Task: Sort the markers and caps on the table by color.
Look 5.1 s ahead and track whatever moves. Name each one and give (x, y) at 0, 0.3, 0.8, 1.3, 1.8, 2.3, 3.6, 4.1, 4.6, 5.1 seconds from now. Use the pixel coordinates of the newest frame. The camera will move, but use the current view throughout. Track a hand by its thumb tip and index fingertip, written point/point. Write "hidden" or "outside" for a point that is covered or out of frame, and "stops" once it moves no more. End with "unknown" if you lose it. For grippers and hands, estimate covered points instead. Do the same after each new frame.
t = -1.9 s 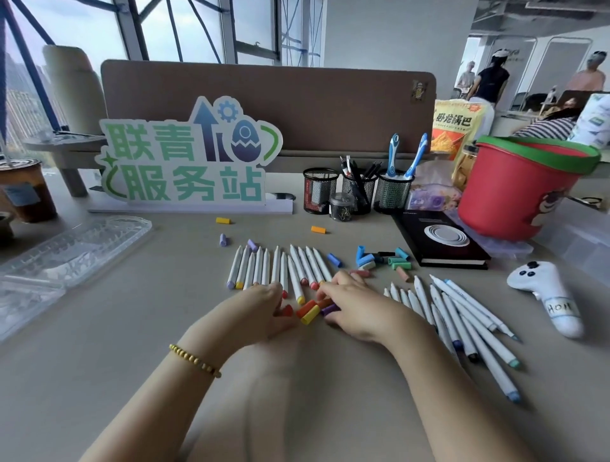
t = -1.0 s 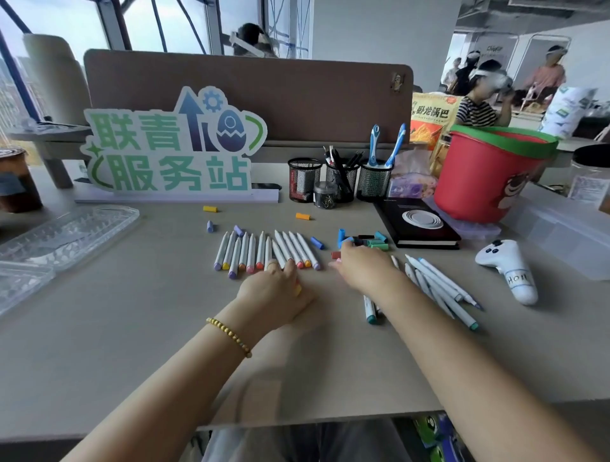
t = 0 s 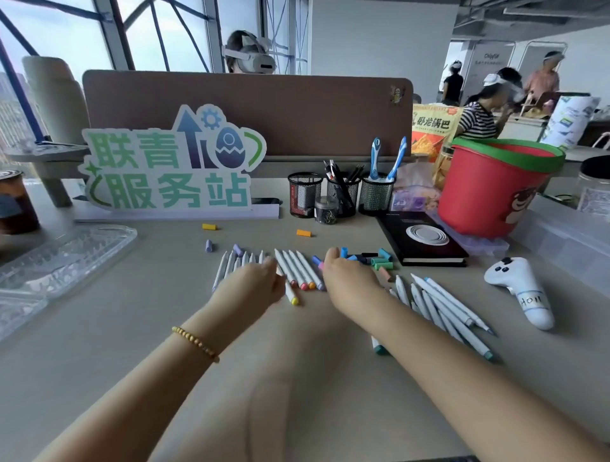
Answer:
royal-blue cap: (317, 261) (317, 261) (317, 261) (317, 261) (320, 261) (336, 267) stops
golden-yellow cap: (210, 227) (210, 227) (210, 227) (210, 227) (210, 227) (210, 227) (211, 226) (223, 232) (236, 239) (236, 239)
orange cap: (304, 233) (304, 233) (304, 233) (304, 233) (304, 233) (304, 233) (294, 237) stops
bunch of pink and purple caps: (322, 267) (293, 230) (278, 240) (286, 242) stops
left hand: (282, 270)/(272, 273) (260, 223)/(247, 230) (266, 239)/(257, 239) (275, 232)/(275, 225) (315, 253)/(326, 248) (335, 255)/(334, 254) (203, 234)/(210, 217) (235, 231)/(237, 226) (323, 225)/(328, 215) (431, 312)/(434, 286)
right hand: (341, 273)/(339, 252) (304, 231)/(308, 215) (279, 239)/(286, 236) (330, 222)/(316, 226) (337, 273)/(340, 265) (346, 264)/(351, 262) (292, 238)/(297, 237) (306, 230)/(294, 234) (386, 232)/(364, 236) (485, 271)/(468, 262)

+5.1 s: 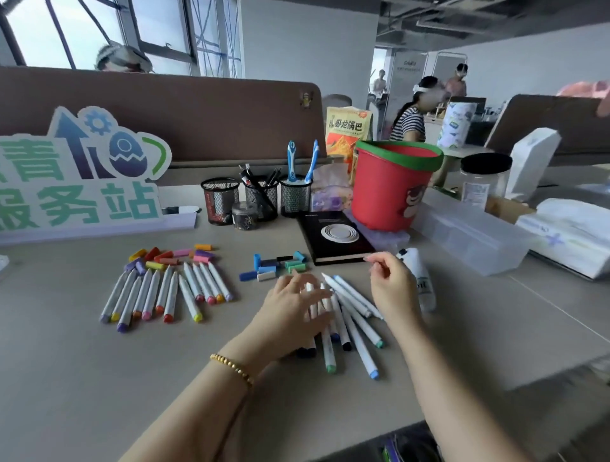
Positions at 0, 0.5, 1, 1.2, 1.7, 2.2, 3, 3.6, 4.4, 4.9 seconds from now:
sky-blue marker: (357, 295) (354, 288) (362, 293) (354, 288) (357, 289) (359, 291) (352, 286) (364, 281) (360, 297) (344, 297)
cornflower-blue marker: (359, 343) (359, 343) (359, 343) (359, 343) (359, 343) (358, 340) (339, 318) stops
left hand: (332, 310)/(336, 284) (325, 318)/(328, 290) (322, 306)/(331, 290) (323, 313)/(331, 301) (299, 304)/(305, 282) (304, 363)/(289, 273) (271, 272)/(276, 261) (242, 269)/(250, 258) (286, 300)/(264, 305) (272, 293)/(262, 299)
right hand: (380, 265)/(365, 258) (356, 292)/(362, 297) (388, 281)/(381, 285) (353, 287)/(349, 291) (367, 296)/(369, 300) (359, 379)/(366, 287) (371, 287)/(365, 284) (387, 304)/(355, 286) (368, 284)/(360, 295) (335, 293)/(353, 299)

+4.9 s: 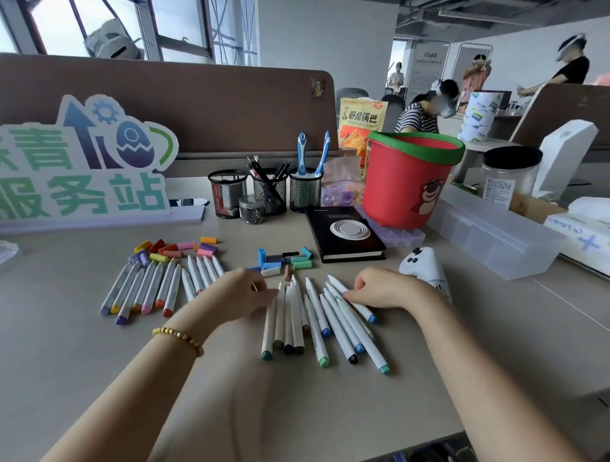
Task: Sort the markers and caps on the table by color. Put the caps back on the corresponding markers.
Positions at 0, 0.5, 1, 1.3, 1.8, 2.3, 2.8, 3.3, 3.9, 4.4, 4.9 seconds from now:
sky-blue marker: (351, 298) (344, 291) (346, 283) (345, 282) (345, 274) (344, 271) (325, 256) (310, 264) (315, 264) stops
sky-blue cap: (262, 256) (262, 256) (262, 255) (262, 254) (282, 246) (283, 244) (279, 255) (269, 267) (281, 274) (277, 268) (284, 269)
left hand: (276, 290)/(264, 297) (269, 253)/(265, 240) (278, 256)/(275, 251) (267, 257)/(255, 249) (272, 248)/(264, 238) (275, 237)/(279, 235) (280, 256)/(281, 247) (265, 269)/(269, 256) (281, 274)/(286, 260) (275, 269)/(279, 252) (285, 269)/(287, 251)
right hand: (342, 293)/(361, 301) (336, 290)/(354, 296) (340, 283)/(353, 291) (339, 280)/(351, 288) (339, 274)/(353, 282) (337, 273)/(352, 280) (332, 263)/(335, 268) (325, 264)/(322, 265) (337, 248)/(324, 259) (321, 262)/(318, 273) (328, 258)/(315, 257)

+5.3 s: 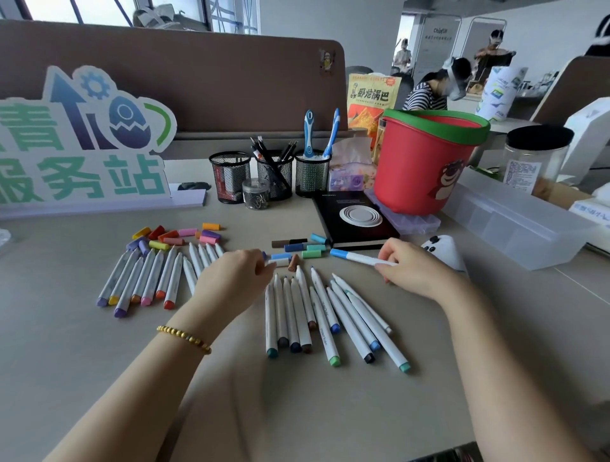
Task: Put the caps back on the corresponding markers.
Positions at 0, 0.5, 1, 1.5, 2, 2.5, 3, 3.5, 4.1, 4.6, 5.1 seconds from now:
sky-blue marker: (370, 260) (362, 273) stops
cornflower-blue marker: (354, 317) (354, 317) (354, 317) (358, 313) (319, 240) (237, 223) (249, 233) (296, 246) (299, 251) (297, 249) (327, 230)
cornflower-blue cap: (281, 256) (281, 256) (281, 256) (281, 256) (281, 256) (281, 256) (287, 242) (338, 226) (333, 221) (322, 229) (341, 198)
turquoise marker: (378, 331) (378, 331) (375, 312) (370, 312) (364, 312) stops
left hand: (273, 258)/(259, 269) (283, 285)/(257, 295) (283, 284)/(258, 299) (270, 264)/(262, 277) (295, 237)/(308, 248) (250, 229)/(254, 239) (261, 231)/(263, 246) (297, 251)/(299, 269) (296, 256)/(300, 267) (294, 250)/(300, 261) (318, 244)/(319, 259)
right hand: (377, 263)/(379, 266) (364, 290)/(381, 298) (355, 281)/(367, 285) (349, 299)/(364, 307) (318, 237)/(320, 242) (283, 247)/(278, 246) (284, 239)/(286, 231) (341, 221)/(340, 217) (338, 215)/(332, 211) (328, 220)/(320, 216) (341, 198)/(333, 187)

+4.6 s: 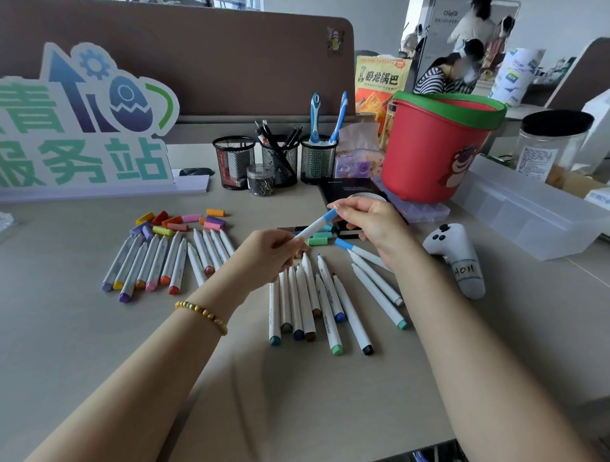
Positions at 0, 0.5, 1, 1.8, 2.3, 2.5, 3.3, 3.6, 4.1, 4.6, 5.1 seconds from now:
cornflower-blue marker: (307, 233) (341, 213) (396, 270) (376, 286) stops
cornflower-blue cap: (331, 215) (352, 183) (353, 245) (348, 261) stops
pale grey marker: (376, 278) (376, 278) (376, 278) (376, 278) (369, 289) (368, 288) (341, 245) (308, 248) (249, 225) (233, 230) (279, 235)
pale grey cap: (284, 252) (284, 252) (284, 252) (284, 252) (284, 252) (284, 252) (284, 252) (284, 252) (284, 252) (278, 253) (339, 212)
left hand: (301, 237)/(307, 248) (326, 230)/(326, 247) (274, 227)/(285, 231) (271, 229)/(281, 237) (281, 271)/(266, 278) (287, 278)/(263, 292) (277, 233)/(285, 249) (304, 239)/(319, 244) (258, 226)/(265, 231) (246, 222)/(249, 230) (288, 241)/(297, 248)
right hand: (336, 206)/(328, 202) (350, 183)/(342, 171) (351, 249)/(352, 245) (371, 266)/(384, 270) (343, 269)/(349, 266) (345, 271)/(354, 268) (335, 216)/(341, 235) (306, 219)/(307, 235) (322, 224)/(317, 238) (272, 250)/(278, 246) (339, 205)/(333, 200)

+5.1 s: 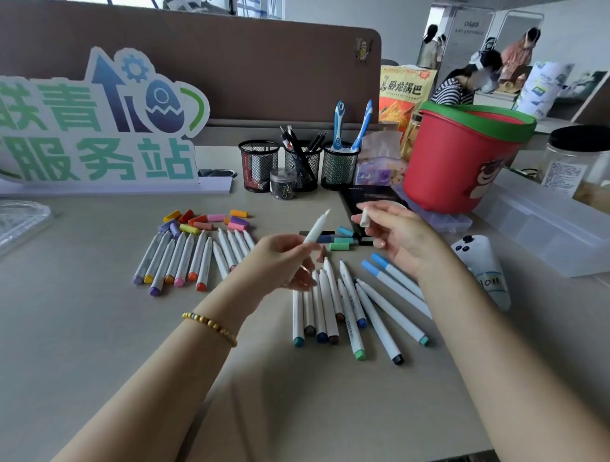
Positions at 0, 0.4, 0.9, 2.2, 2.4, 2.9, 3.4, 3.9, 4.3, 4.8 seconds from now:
pale grey marker: (311, 238) (331, 250) (336, 247) hidden hidden hidden hidden hidden hidden hidden
pale grey cap: (365, 218) (361, 222) (353, 230) hidden hidden hidden hidden hidden hidden hidden
dark blue marker: (353, 294) (353, 294) (353, 294) (353, 294) (354, 296) (348, 238) (288, 228) (299, 231) (348, 256) (350, 263)
navy cap: (323, 239) (323, 239) (323, 239) (323, 239) (323, 239) (321, 239) (319, 239) (326, 217) (370, 216) (372, 221)
left hand: (315, 244)/(323, 251) (326, 258)/(333, 260) (328, 254)/(337, 257) (305, 239)/(313, 246) (300, 235)/(309, 243) (327, 229)/(334, 243) (291, 222)/(299, 231) (302, 225)/(310, 235) (350, 251)/(357, 265) (353, 260)/(358, 264)
right hand: (365, 212)/(359, 207) (364, 218)/(363, 214) (352, 220)/(352, 221) (343, 259)/(352, 265) (334, 263)/(349, 266) (341, 222)/(343, 229) (320, 226)/(312, 228) (323, 215)/(326, 213) (378, 214)/(373, 208) (377, 217)/(368, 210)

